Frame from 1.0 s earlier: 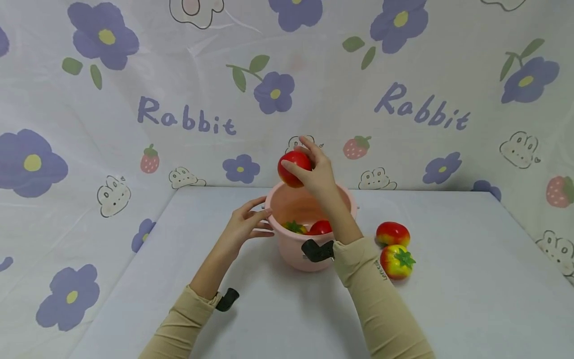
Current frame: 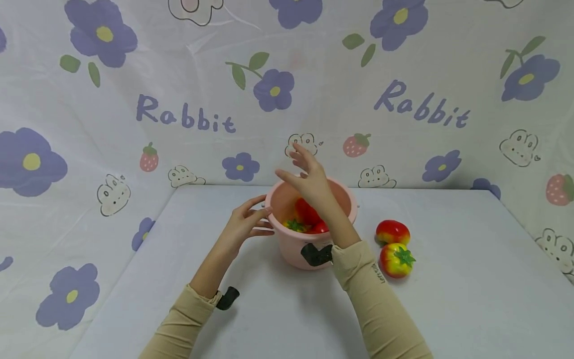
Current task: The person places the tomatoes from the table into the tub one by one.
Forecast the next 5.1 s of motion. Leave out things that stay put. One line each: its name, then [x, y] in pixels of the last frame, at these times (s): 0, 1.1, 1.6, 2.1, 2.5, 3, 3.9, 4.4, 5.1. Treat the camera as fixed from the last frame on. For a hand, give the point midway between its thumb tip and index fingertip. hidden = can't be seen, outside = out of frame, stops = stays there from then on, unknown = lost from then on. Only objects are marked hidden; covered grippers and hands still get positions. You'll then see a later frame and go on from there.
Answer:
red and yellow toy tomato: [392, 233] [392, 233] [392, 233] [392, 233] [392, 233] [392, 233] [396, 224] [393, 202] [371, 177]
right hand: [290, 159] [331, 166] [358, 171] [381, 184] [390, 196] [391, 209] [397, 203] [394, 182] [372, 159]

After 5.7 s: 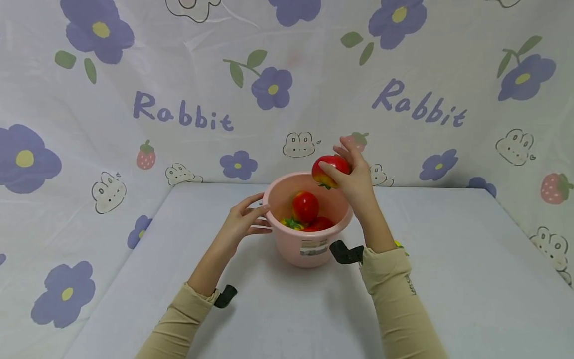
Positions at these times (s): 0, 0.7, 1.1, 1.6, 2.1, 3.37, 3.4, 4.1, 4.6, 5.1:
red and yellow toy tomato: [331, 172] [295, 183] [291, 222] stops
yellow and red toy tomato with green leaves: [398, 245] [398, 245] [398, 245] [398, 245] [398, 245] [398, 245] [398, 245] [390, 254] [388, 235] [386, 210]
right hand: [332, 154] [298, 165] [291, 171] [309, 171] [334, 173] [387, 210] [387, 211] [387, 220] unknown

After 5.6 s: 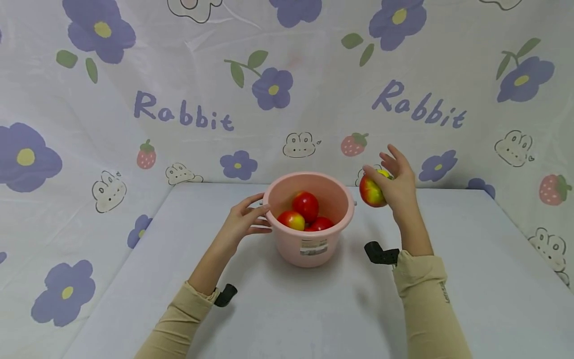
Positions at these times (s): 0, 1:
yellow and red toy tomato with green leaves: [376, 188] [335, 183]
right hand: [374, 159] [333, 153]

